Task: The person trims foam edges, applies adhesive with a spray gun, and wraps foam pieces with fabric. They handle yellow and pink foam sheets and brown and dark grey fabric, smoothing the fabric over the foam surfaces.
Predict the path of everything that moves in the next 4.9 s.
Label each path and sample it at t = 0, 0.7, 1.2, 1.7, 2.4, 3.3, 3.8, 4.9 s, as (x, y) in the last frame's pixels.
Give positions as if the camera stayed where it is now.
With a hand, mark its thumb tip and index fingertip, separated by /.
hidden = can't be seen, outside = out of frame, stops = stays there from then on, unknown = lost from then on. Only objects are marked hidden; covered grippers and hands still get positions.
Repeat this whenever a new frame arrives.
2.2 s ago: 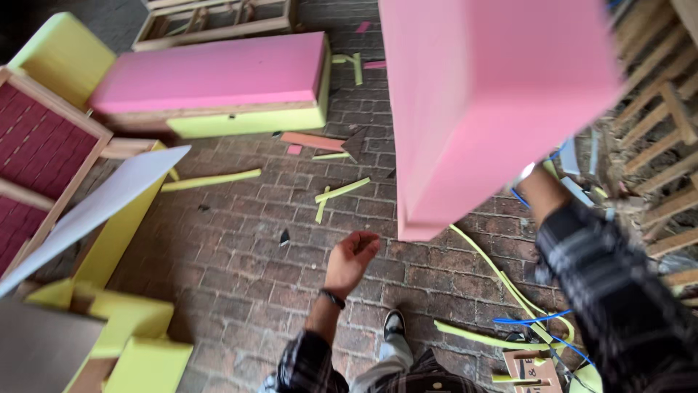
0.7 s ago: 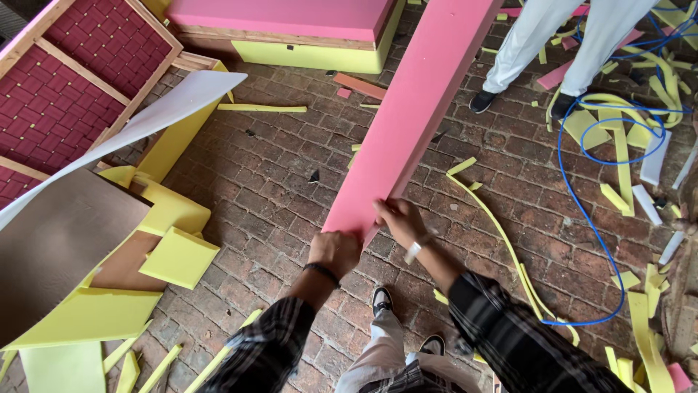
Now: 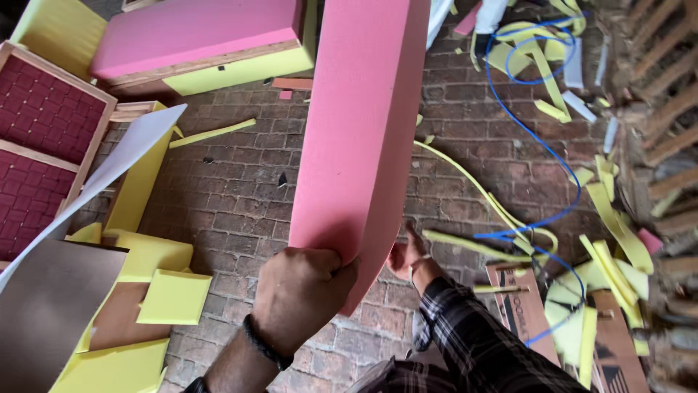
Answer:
large pink foam slab: (362, 109) (401, 155) (520, 146) (665, 156) outside outside outside outside
left hand: (353, 260)/(337, 281) (371, 350)/(360, 368) (413, 327)/(411, 344) (466, 343)/(467, 358) (605, 308)/(607, 325) outside outside outside
right hand: (411, 223)/(394, 240) (509, 271)/(508, 295) (685, 283)/(683, 313) outside outside outside outside outside

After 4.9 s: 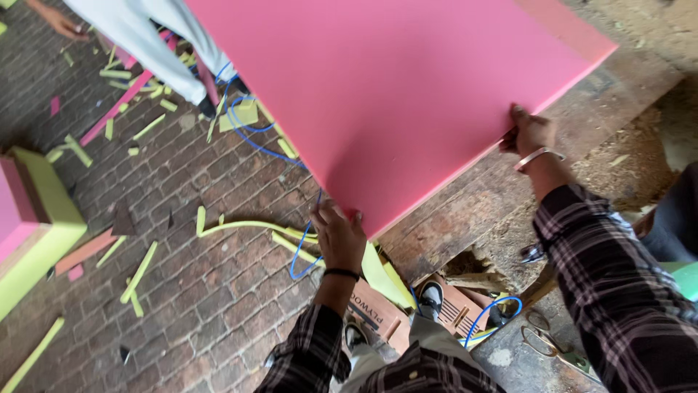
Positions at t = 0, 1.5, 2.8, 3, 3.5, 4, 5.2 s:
large pink foam slab: (382, 60) (374, 0) (363, 54) (354, 94) (301, 68) (287, 42) (288, 11)
left hand: (359, 211)/(340, 200) (457, 183)/(479, 139) (382, 183)/(399, 159) (325, 185)/(340, 163) (317, 168)/(354, 132) (315, 161)/(353, 135) (282, 86)/(300, 59)
right hand: (514, 106)/(506, 124) (601, 55)/(612, 47) (400, 142)/(416, 99) (334, 188)/(346, 141) (332, 201)/(341, 144) (331, 196)/(340, 146) (290, 122)/(319, 92)

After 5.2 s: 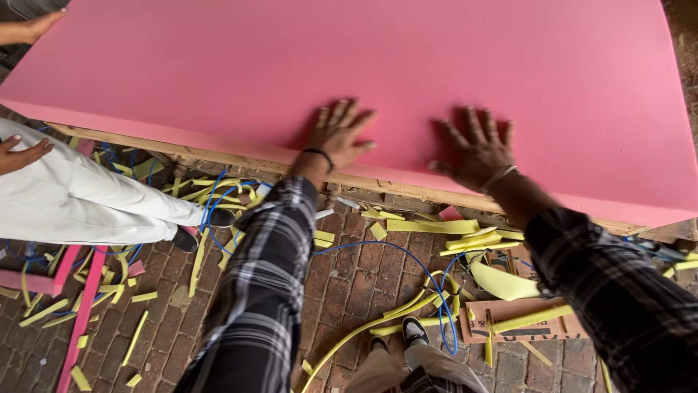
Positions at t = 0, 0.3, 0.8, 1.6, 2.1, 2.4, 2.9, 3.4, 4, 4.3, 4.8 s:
large pink foam slab: (354, 66) (337, 69) (301, 79) (265, 74) (284, 61) (313, 67) (330, 59) (350, 82) (358, 98) (360, 79) (369, 70)
left hand: (375, 145)/(373, 110) (340, 140)/(335, 105) (288, 176)/(309, 124) (244, 164)/(254, 109) (203, 155)/(195, 99) (233, 161)/(219, 107) (346, 98)/(347, 68) (373, 29)/(373, 1) (390, 4)/outside outside (498, 12)/outside
right hand: (429, 168)/(438, 120) (343, 175)/(350, 122) (340, 178)/(349, 116) (261, 165)/(255, 108) (260, 166)/(257, 110) (286, 158)/(300, 120) (365, 108)/(379, 75) (382, 30)/(394, 7) (391, 1)/outside (431, 15)/outside (503, 5)/outside

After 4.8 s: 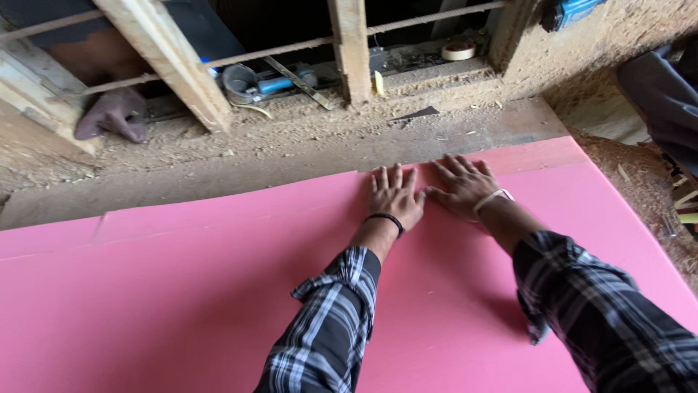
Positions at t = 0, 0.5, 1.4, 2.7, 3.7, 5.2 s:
large pink foam slab: (294, 300) (345, 319) (317, 334) (277, 341) (282, 364) (269, 327)
left hand: (422, 196)/(408, 167) (398, 196)/(391, 169) (341, 206)/(316, 182) outside outside outside
right hand: (425, 191)/(435, 159) (501, 190)/(502, 153) (516, 194)/(524, 159) outside outside outside

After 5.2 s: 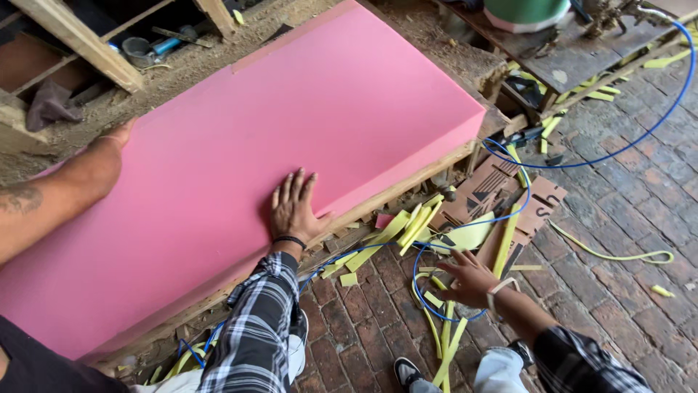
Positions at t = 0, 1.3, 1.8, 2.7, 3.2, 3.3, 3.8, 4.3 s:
large pink foam slab: (213, 191) (349, 86) (349, 86) (349, 86) (349, 86) (349, 86) (349, 86) hidden
left hand: (331, 214)/(313, 173) (587, 99)/(583, 81) outside outside outside outside outside outside
right hand: (443, 299)/(438, 264) outside outside outside outside outside outside outside

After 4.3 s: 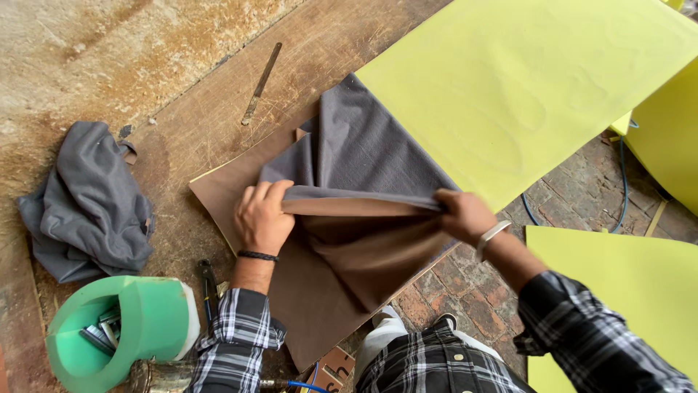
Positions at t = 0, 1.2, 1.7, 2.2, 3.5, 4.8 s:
brown fabric with grey backing: (338, 224) hidden (504, 92) (561, 61) (563, 11) (462, 98)

